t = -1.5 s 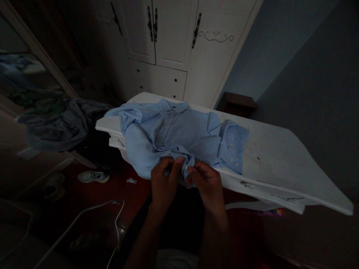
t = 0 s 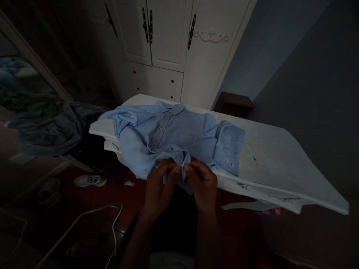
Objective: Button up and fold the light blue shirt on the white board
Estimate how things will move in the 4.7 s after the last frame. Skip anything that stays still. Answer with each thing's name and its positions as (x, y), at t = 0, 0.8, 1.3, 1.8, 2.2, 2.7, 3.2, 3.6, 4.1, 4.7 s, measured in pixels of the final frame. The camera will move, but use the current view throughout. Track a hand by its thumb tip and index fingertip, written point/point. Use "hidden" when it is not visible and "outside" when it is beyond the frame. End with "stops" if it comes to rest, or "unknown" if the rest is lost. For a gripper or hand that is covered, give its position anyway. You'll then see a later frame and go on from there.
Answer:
left hand: (177, 168)/(180, 171) (152, 173)/(152, 180) (175, 174)/(175, 169) (178, 176)/(177, 173) (172, 172)/(179, 169) (172, 170)/(177, 169) (172, 168)/(178, 167) (176, 169)/(178, 167) (160, 169)/(164, 168) (167, 162)/(166, 160)
right hand: (186, 166)/(185, 167) (201, 168)/(199, 171) (197, 177)/(197, 183) (177, 176)/(177, 176) (183, 168)/(182, 178) (181, 167)/(181, 169) (179, 165)/(177, 166) (180, 166)/(179, 167) (196, 164)/(194, 165) (182, 180)/(181, 185)

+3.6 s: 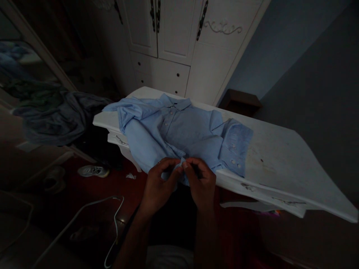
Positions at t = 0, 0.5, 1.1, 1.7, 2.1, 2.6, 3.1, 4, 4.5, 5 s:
left hand: (181, 167)/(184, 164) (165, 165)/(169, 164) (172, 159)/(171, 156) (172, 154)/(172, 153) (172, 150)/(173, 148) (175, 150)/(173, 149) (172, 147)/(173, 147) (168, 145)/(170, 145) (169, 145)/(171, 146) (170, 147)/(172, 148)
right hand: (186, 163)/(184, 165) (203, 162)/(200, 163) (187, 178)/(186, 183) (174, 154)/(172, 151) (178, 149)/(175, 150) (175, 147)/(174, 151) (177, 144)/(171, 137) (175, 146)/(165, 143) (170, 152)/(165, 143) (175, 149)/(171, 151)

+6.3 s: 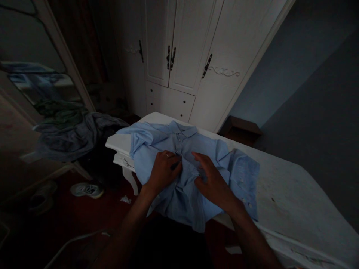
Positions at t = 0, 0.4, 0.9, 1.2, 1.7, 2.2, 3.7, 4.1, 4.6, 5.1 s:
right hand: (198, 178)/(190, 156) (183, 161)/(181, 159) (186, 160)/(182, 162) (182, 162)/(183, 162) (186, 163)/(186, 165) (184, 161)/(186, 165) (184, 162)/(183, 164) (185, 163)/(182, 164) (185, 164)/(182, 164) (184, 164)/(185, 166)

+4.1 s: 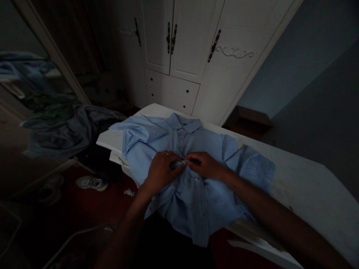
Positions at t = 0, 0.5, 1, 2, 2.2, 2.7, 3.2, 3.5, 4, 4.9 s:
left hand: (185, 165)/(183, 162) (183, 164)/(181, 162) (182, 164)/(181, 167) (179, 162)/(182, 162) (178, 161)/(182, 160) (175, 161)/(176, 161) (176, 161)/(174, 164) (176, 163)/(174, 167) (176, 165)/(180, 169) (180, 162)/(175, 164)

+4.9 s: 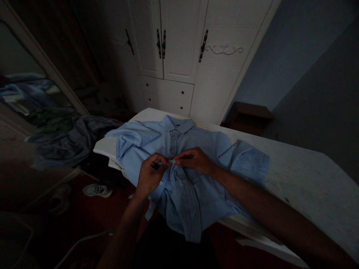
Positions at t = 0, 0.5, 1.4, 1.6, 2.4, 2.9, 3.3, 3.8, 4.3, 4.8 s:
left hand: (171, 162)/(166, 165) (171, 162)/(168, 165) (170, 162)/(166, 167) (170, 161)/(167, 166) (172, 159)/(172, 153) (172, 154)/(174, 153) (170, 152)/(173, 153) (173, 152)/(175, 153) stops
right hand: (175, 164)/(173, 161) (174, 163)/(173, 161) (174, 162)/(174, 161) (174, 162)/(175, 160) (185, 162)/(180, 157) (173, 154)/(177, 151) (175, 152)/(173, 152) (176, 152)/(178, 156) (173, 149)/(176, 153) (173, 149)/(173, 152)

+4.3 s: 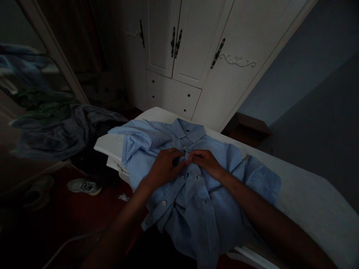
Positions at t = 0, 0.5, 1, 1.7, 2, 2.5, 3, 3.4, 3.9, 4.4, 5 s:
left hand: (188, 161)/(186, 159) (185, 159)/(184, 160) (183, 161)/(182, 163) (185, 164)/(185, 164) (184, 161)/(184, 161) (184, 154)/(185, 151) (185, 150)/(187, 149) (189, 152)/(189, 151) (189, 151)/(191, 150) (186, 150)/(191, 153) (183, 146)/(187, 151)
right hand: (187, 158)/(188, 162) (186, 158)/(184, 161) (186, 162)/(185, 164) (185, 162)/(188, 164) (186, 158)/(186, 160) (200, 161)/(202, 164) (196, 154)/(201, 161) (188, 150)/(188, 151) (194, 151)/(195, 156) (191, 149)/(190, 151) (198, 148)/(199, 152)

